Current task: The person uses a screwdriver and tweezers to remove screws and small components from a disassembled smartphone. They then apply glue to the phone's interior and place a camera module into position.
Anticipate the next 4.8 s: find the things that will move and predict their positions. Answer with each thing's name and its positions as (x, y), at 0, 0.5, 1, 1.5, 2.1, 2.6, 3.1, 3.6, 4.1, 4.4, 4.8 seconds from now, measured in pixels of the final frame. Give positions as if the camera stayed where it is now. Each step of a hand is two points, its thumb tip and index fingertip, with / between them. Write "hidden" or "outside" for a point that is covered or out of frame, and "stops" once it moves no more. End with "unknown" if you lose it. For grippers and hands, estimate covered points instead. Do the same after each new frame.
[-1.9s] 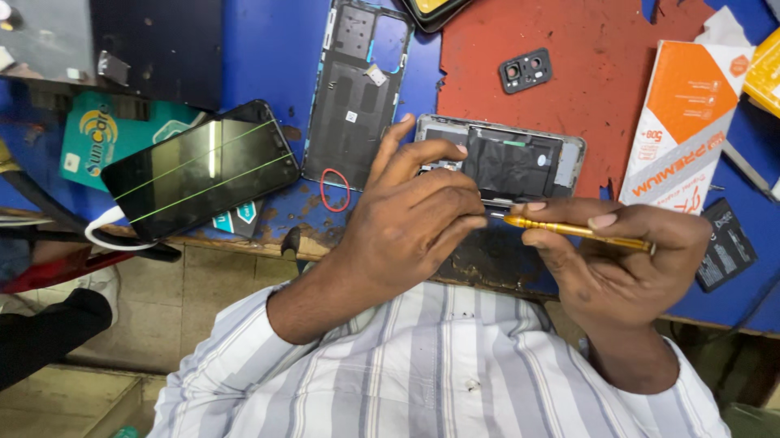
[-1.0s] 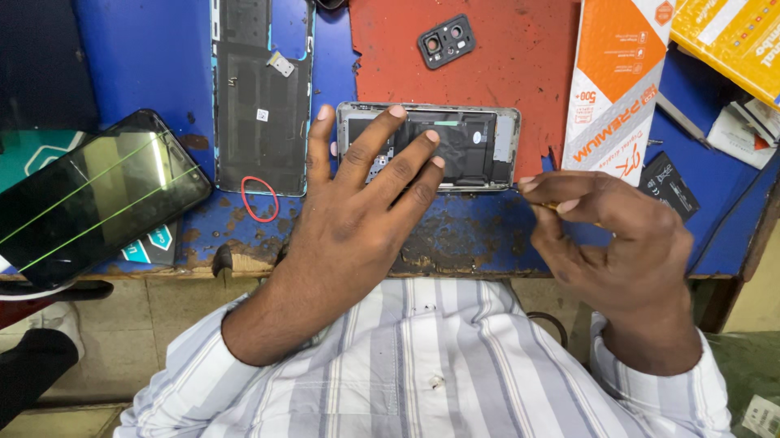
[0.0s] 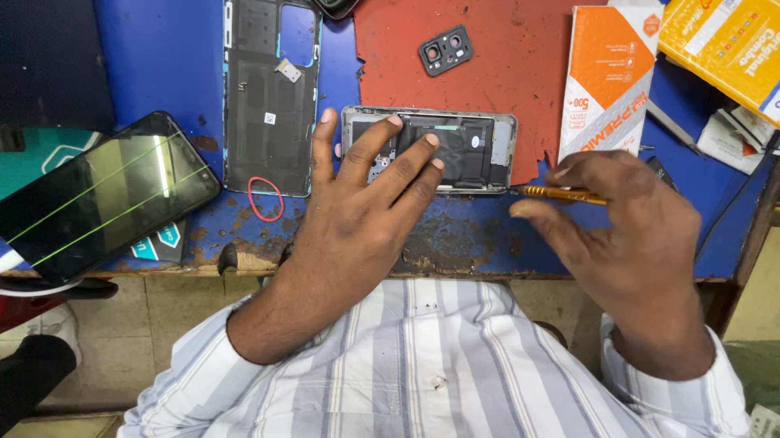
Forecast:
gold precision screwdriver: (568, 195) (554, 198) (541, 201) (566, 200) (564, 199) (596, 95) (274, 16) (478, 68) (495, 184) stops
left hand: (412, 197)/(432, 166) (411, 198)/(430, 168) (413, 200)/(429, 166) (410, 200)/(431, 166) (426, 211)/(445, 168) (427, 210)/(441, 174) (371, 239)/(378, 220) (339, 187)/(327, 168) (404, 211)/(388, 178) (400, 202)/(389, 191) (397, 203)/(393, 196)
right hand: (520, 205)/(580, 179) (525, 214)/(556, 214) (527, 203)/(545, 200) (536, 199)/(556, 191) (527, 197)/(568, 181) (559, 119)/(570, 92) (270, 43)/outside (434, 89)/(507, 41) (475, 187)/(543, 180) stops

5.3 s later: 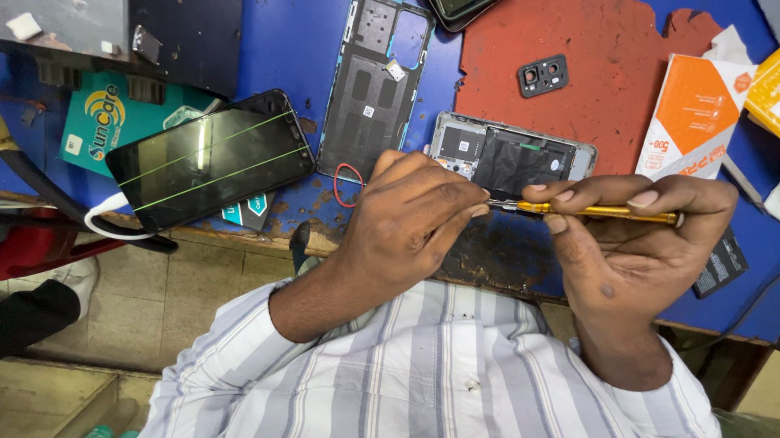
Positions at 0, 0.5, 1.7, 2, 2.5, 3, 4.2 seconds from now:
gold precision screwdriver: (587, 212) (587, 213) (521, 168) (533, 136) (534, 153) (500, 157) (569, 150)
left hand: (482, 211)/(480, 204) (481, 213)/(480, 206) (483, 254)/(482, 233) (483, 243)/(471, 233) (480, 237)/(469, 230) (480, 241)/(465, 236) (476, 241)/(474, 233)
right hand: (557, 213)/(638, 213) (558, 215)/(637, 216) (492, 170)/(520, 160) (509, 136)/(554, 115) (516, 154)/(561, 132) (501, 169)/(526, 149) (534, 161)/(584, 122)

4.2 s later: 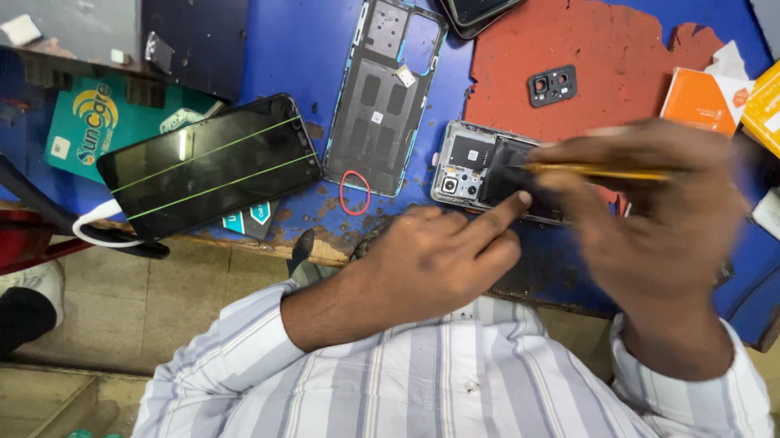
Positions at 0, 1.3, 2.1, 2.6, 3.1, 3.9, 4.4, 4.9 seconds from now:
gold precision screwdriver: (591, 170) (605, 247) (703, 233) (677, 182) (683, 176) (682, 162) (672, 168) (727, 175)
left hand: (488, 253)/(487, 245) (493, 233)/(491, 225) (495, 236)/(499, 227) (507, 242)/(503, 237) stops
right hand: (555, 179)/(607, 143) (570, 240)/(649, 240) (642, 217)/(693, 209) (642, 176)/(726, 169) (636, 164)/(695, 162) (633, 153)/(704, 135) (620, 171)/(672, 157) (665, 173)/(735, 152)

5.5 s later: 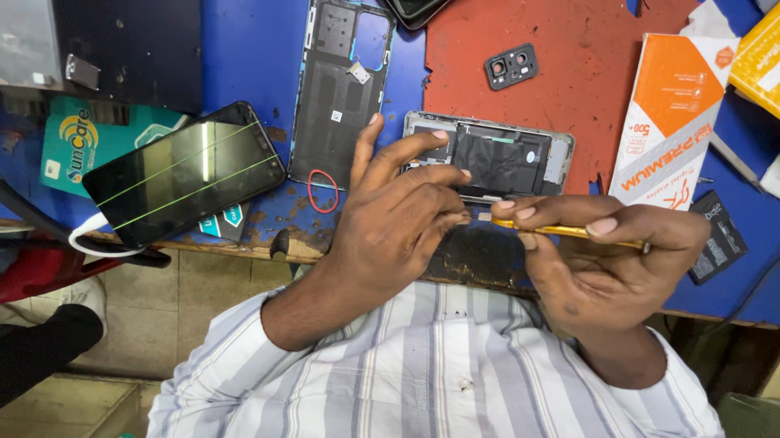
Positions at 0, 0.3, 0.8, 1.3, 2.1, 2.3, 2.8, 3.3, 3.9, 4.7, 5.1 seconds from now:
gold precision screwdriver: (563, 231) (551, 234) (586, 219) (645, 188) (625, 174) (625, 161) (626, 155) (620, 165) (626, 158) (647, 164) (668, 176)
left hand: (462, 218)/(454, 213) (459, 217)/(454, 213) (482, 240)/(481, 179) (480, 228)/(491, 179) (479, 225)/(492, 179) (479, 226)/(492, 180) (481, 227)/(493, 181) (481, 227)/(494, 179) (471, 222)/(491, 181) (443, 216)/(491, 184) (464, 205)/(507, 183)
right hand: (531, 233)/(606, 226) (522, 233)/(592, 229) (559, 215)/(628, 208) (617, 186)/(679, 177) (593, 164)/(633, 167) (585, 156)/(641, 141) (583, 157)/(642, 138) (580, 170)/(616, 158) (586, 158)/(625, 138) (656, 186)/(673, 174) (722, 204)/(736, 200)

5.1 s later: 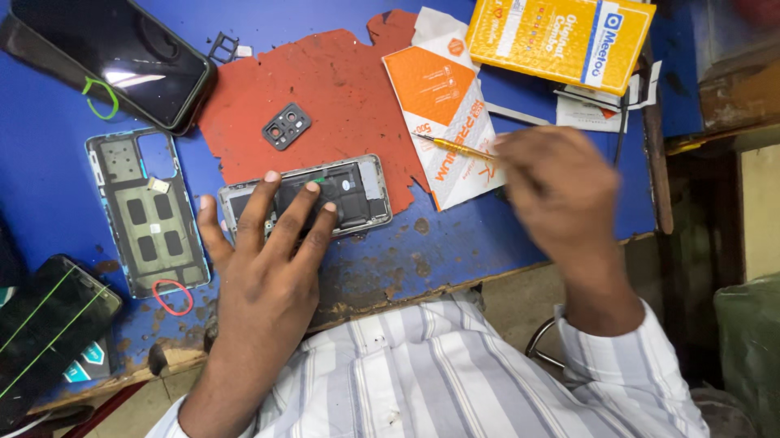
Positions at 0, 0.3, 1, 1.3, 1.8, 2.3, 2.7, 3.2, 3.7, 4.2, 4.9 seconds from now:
thin silver metal pry tool: (517, 116) (517, 116) (470, 128) (443, 135) (300, 158) (312, 156) (324, 157) (332, 163) (354, 162) (410, 164) (460, 179)
left hand: (302, 248)/(327, 213) (296, 253)/(317, 227) (325, 269)/(325, 238) (321, 259)/(327, 213) (310, 267)/(313, 224) (306, 262)/(303, 215) (311, 264)/(310, 214) (314, 265)/(315, 213) (319, 263)/(319, 215) (321, 260)/(325, 207) (324, 263)/(328, 209)
right hand: (512, 154)/(514, 147) (618, 123)/(617, 113) (542, 126)/(544, 110) (383, 150)/(390, 138) (222, 169)/(217, 155) (240, 156)/(242, 150) (255, 165)/(254, 154) (265, 166)/(267, 156) (289, 165)/(292, 158) (344, 158)/(349, 150) (383, 164)/(392, 159)

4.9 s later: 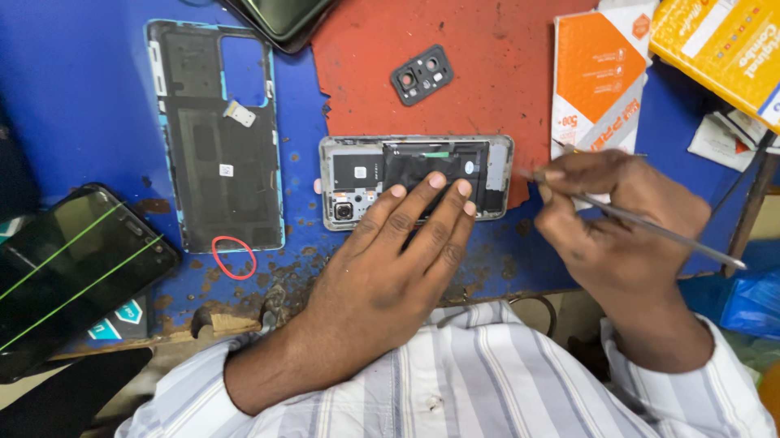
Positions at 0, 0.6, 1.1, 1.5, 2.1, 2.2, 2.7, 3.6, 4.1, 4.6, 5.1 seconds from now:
thin silver metal pry tool: (631, 218) (613, 271) (616, 251) (589, 254) (529, 265) (520, 266) (478, 283) (446, 252) (463, 167) (547, 171) hidden
left hand: (439, 266)/(460, 208) (442, 268)/(465, 211) (428, 257)/(466, 195) (413, 253)/(474, 182) (411, 270)/(488, 189) (375, 282)/(435, 201) (315, 273)/(294, 222) (366, 282)/(374, 239) (363, 278)/(387, 222) (368, 272)/(391, 218) (376, 304)/(379, 284)
right hand: (548, 176)/(568, 177) (529, 236)/(560, 242) (528, 238)/(550, 231) (505, 250)/(514, 232) (459, 250)/(468, 247) (457, 251)/(467, 247) (418, 271)/(416, 259) (356, 225)/(365, 217) (386, 146)/(401, 145) (475, 154)/(482, 151) (530, 54)/(540, 43)

